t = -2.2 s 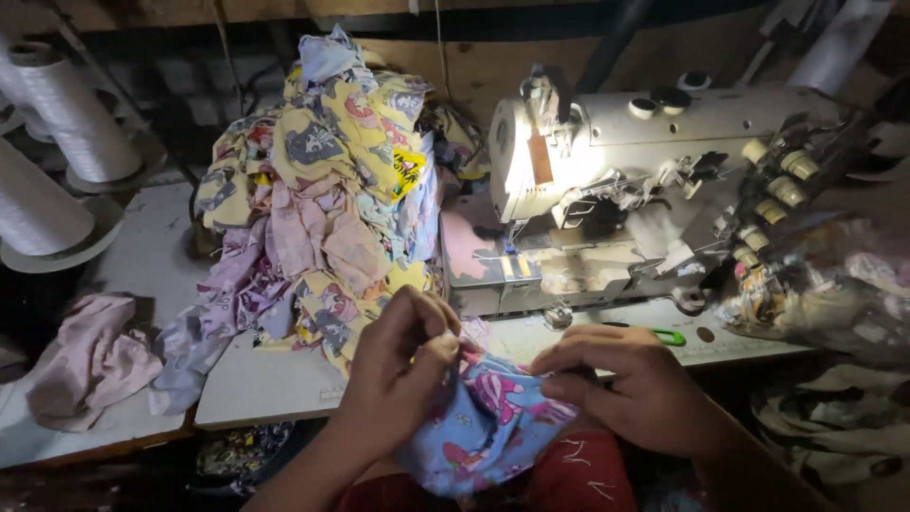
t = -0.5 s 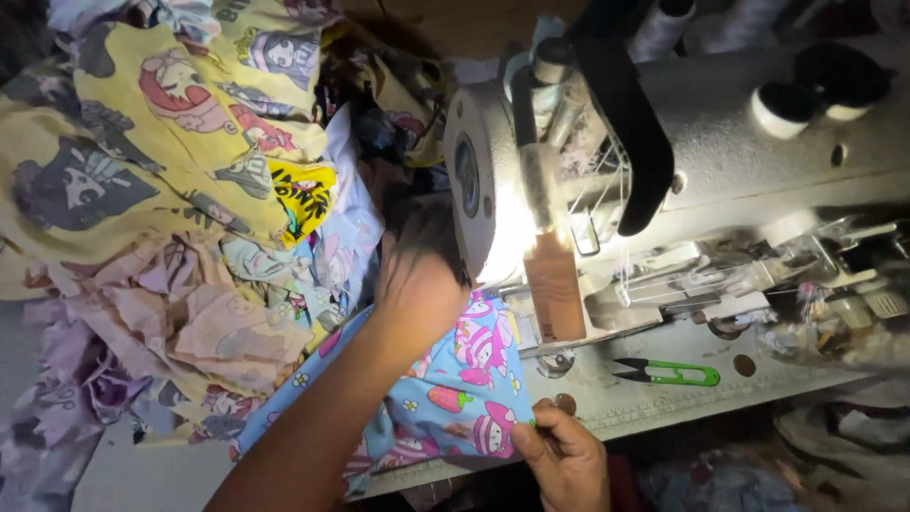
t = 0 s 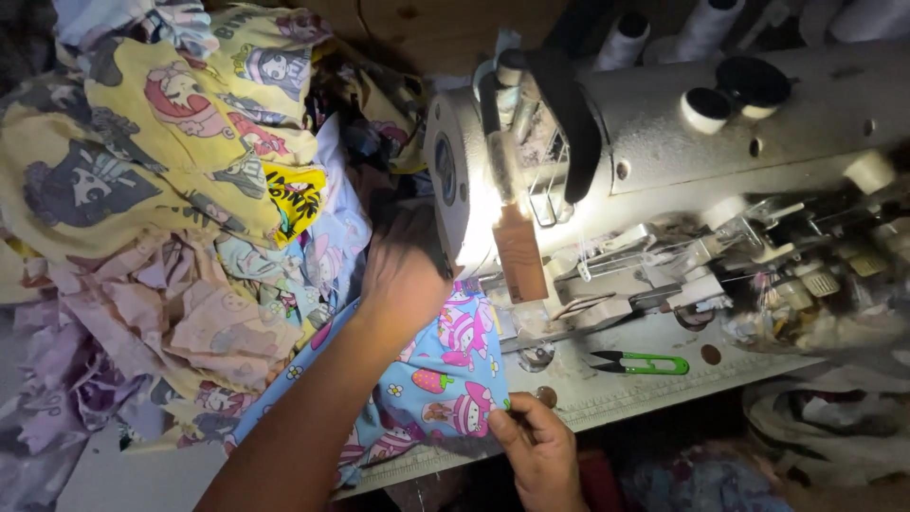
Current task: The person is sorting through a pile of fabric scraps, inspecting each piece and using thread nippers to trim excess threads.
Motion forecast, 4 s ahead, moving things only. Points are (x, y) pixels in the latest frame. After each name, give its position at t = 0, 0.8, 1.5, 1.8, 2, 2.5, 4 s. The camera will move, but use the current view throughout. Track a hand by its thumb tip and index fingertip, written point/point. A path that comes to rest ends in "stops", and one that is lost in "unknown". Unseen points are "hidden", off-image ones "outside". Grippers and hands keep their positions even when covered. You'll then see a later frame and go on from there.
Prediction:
blue garment with pink cartoon print: (412, 387) (414, 370) (397, 385) (398, 361) (393, 344) (401, 360) (381, 363)
left hand: (441, 267)/(440, 214) (413, 235)/(430, 214) (304, 464)/(313, 375) (315, 431)/(312, 349) (305, 395)/(313, 349) (300, 415)/(277, 385) (314, 377)/(293, 381)
right hand: (494, 417)/(491, 404) (488, 373)/(479, 361) (500, 438)/(491, 424) (495, 406)/(514, 380) (487, 387)/(512, 377) (483, 365)/(510, 369) (487, 381)/(505, 373)

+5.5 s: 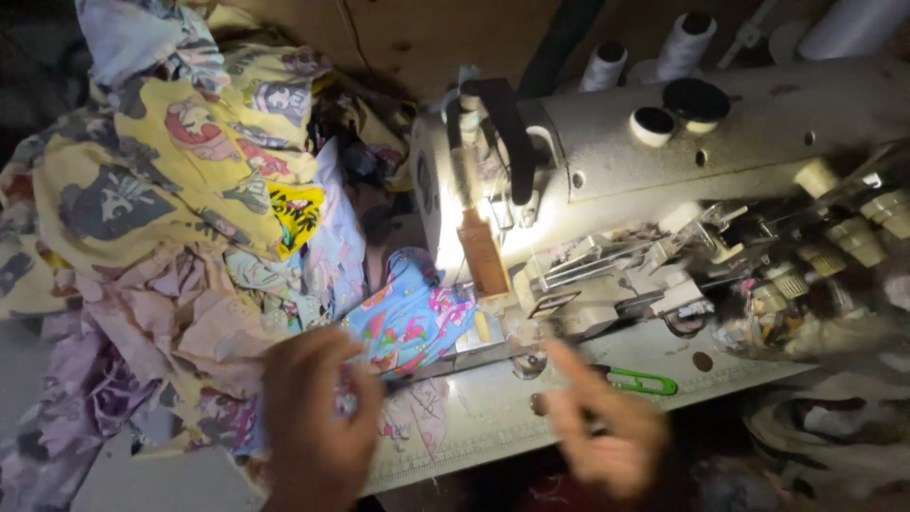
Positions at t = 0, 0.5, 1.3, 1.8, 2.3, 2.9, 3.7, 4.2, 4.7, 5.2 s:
blue garment with pink cartoon print: (398, 324) (327, 374) (364, 363) (280, 427) (343, 379) (347, 380) (361, 405) (354, 402) (389, 418) (385, 400)
green thread nippers: (636, 381) (636, 381) (636, 381) (620, 362) (428, 329) (430, 396) (437, 412) (430, 408) (477, 410) (470, 417)
left hand: (356, 352)/(351, 338) (434, 283)/(429, 284) (378, 264)/(377, 259) (405, 372)/(374, 361) (370, 349)/(366, 370) (375, 386)/(371, 401) (372, 405)/(377, 412) (404, 431)/(403, 436) (368, 397)/(380, 395) (379, 417)/(413, 428)

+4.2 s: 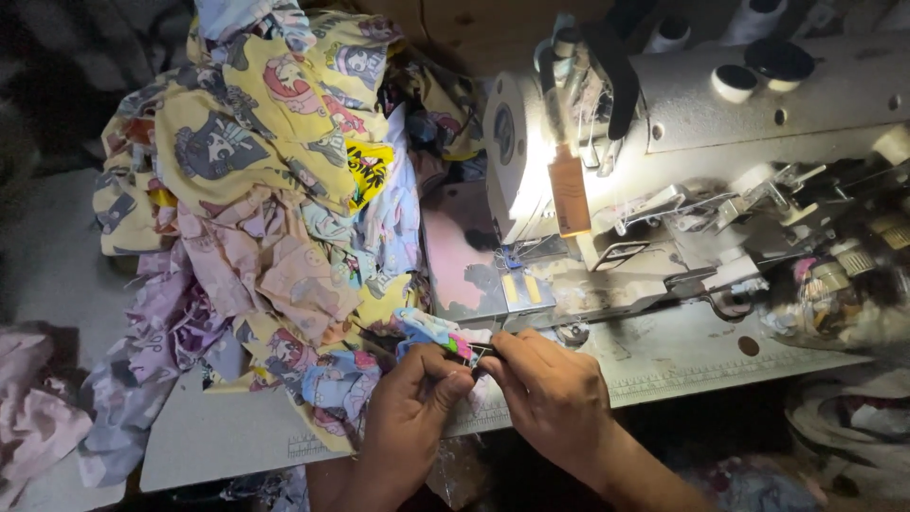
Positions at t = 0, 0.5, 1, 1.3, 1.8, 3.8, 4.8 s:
blue garment with pink cartoon print: (419, 344) (449, 361) (442, 342) (434, 337) (427, 339) hidden hidden
green thread nippers: (492, 353) (533, 362) (527, 366) (532, 370) (546, 380) (677, 329) (677, 329)
yellow garment with cartoon print: (263, 128) (263, 128) (263, 128) (263, 128) (263, 128) (219, 33) outside
left hand: (465, 375)/(460, 382) (436, 338)/(442, 341) (446, 356)/(474, 371) (434, 358)/(462, 363) (449, 369)/(477, 383) outside (446, 505)/(446, 485)
right hand: (486, 356)/(491, 347) (506, 358)/(504, 373) (510, 370)/(527, 357) (518, 377)/(533, 366) (530, 388)/(543, 377) (597, 451)/(595, 421) (615, 503)/(595, 485)

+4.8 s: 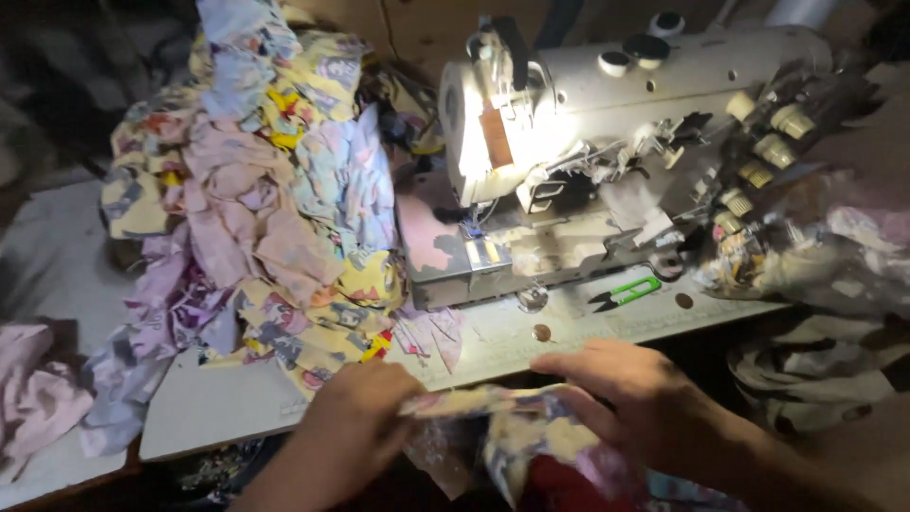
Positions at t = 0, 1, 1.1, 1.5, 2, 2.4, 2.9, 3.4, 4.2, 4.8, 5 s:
green thread nippers: (626, 293) (626, 293) (626, 293) (626, 293) (626, 293) (626, 293) (572, 328) (500, 337) (636, 297) stops
yellow garment with cartoon print: (526, 427) (414, 442) (421, 448) (431, 425) (394, 387) (342, 333) (348, 320) (345, 326) (388, 371) (343, 340) (341, 343)
left hand: (427, 425)/(426, 409) (391, 443)/(389, 452) (377, 439)/(379, 451) (370, 418)/(374, 427) (357, 301)/(350, 288) (498, 350)/(492, 348) (482, 315)/(486, 324) (489, 323)/(491, 334) (427, 239)/(440, 224) (457, 380)/(455, 380) (424, 378)/(432, 390)
right hand: (560, 394)/(545, 384) (456, 416)/(446, 396) (485, 403)/(468, 378) (535, 381)/(526, 363) (489, 406)/(496, 405) (529, 349)/(529, 347) (569, 339)/(561, 327) (506, 340)/(500, 362) (494, 379)/(497, 385) (500, 371)/(497, 379) (498, 383)/(494, 393)

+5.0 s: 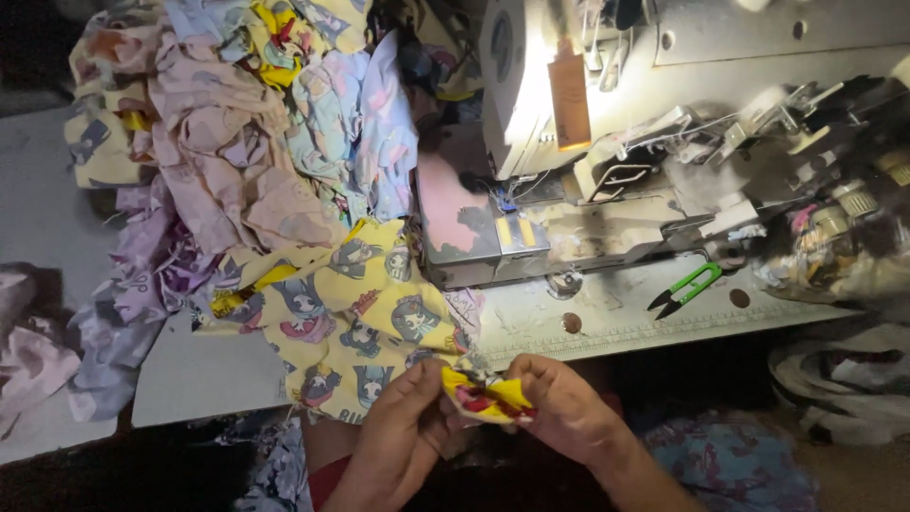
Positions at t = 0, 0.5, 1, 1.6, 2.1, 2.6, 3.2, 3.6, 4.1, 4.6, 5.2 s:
yellow garment with cartoon print: (348, 320) (342, 323) (347, 327) (352, 328) (349, 324) (418, 310) (437, 273) (442, 279) (439, 270) (421, 264) (417, 299)
left hand: (439, 367)/(448, 381) (435, 393)/(426, 384) (440, 408)/(443, 404) (448, 421)/(458, 393) (451, 424)/(456, 396) (463, 202)/(456, 216) (487, 186)/(487, 141) (485, 187)/(484, 141) (462, 159)/(487, 128) (484, 186)/(482, 168) (492, 199)/(493, 200)
right hand: (524, 381)/(516, 388) (476, 419)/(475, 411) (499, 416)/(492, 410) (496, 439)/(490, 414) (506, 412)/(497, 389) (494, 284)/(490, 318) (520, 268)/(508, 288) (524, 261)/(510, 283) (521, 230)/(503, 272) (536, 266)/(521, 293) (496, 234)/(482, 221)

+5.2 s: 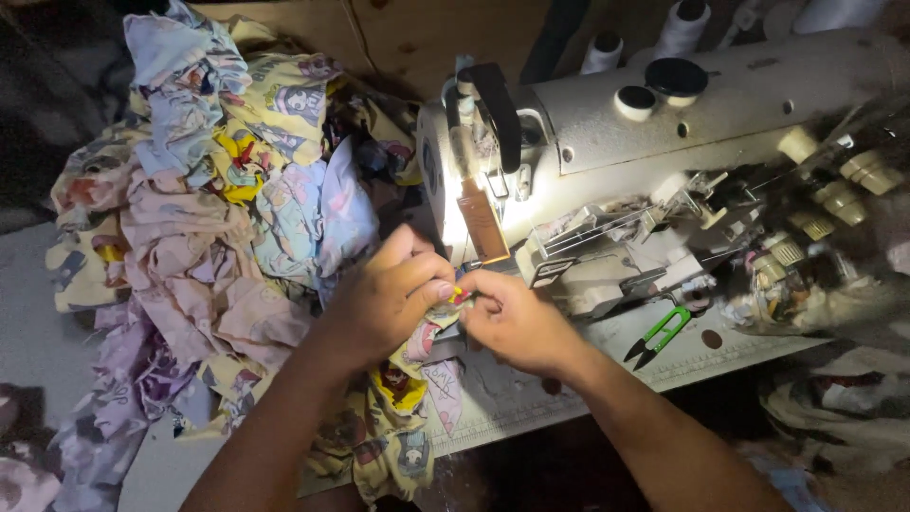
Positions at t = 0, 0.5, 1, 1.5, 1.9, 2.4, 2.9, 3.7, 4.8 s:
yellow garment with cartoon print: (391, 391) (377, 357) (394, 378) (400, 361) (398, 336) (403, 366) (396, 375) (414, 369) (389, 392)
left hand: (452, 287)/(455, 286) (304, 397)/(311, 346) (468, 309)/(461, 309) (442, 284)/(440, 290) (473, 326)/(469, 335) (444, 337)/(434, 336) (434, 281)/(427, 302) (429, 278)/(432, 282) (384, 321)/(377, 315)
right hand: (463, 315)/(449, 302) (476, 352)/(474, 371) (474, 364)/(472, 368) (471, 351)/(466, 338) (479, 349)/(471, 345) (465, 351)/(459, 342) (480, 362)/(478, 345) (486, 334)/(483, 307) (672, 358)/(641, 338)

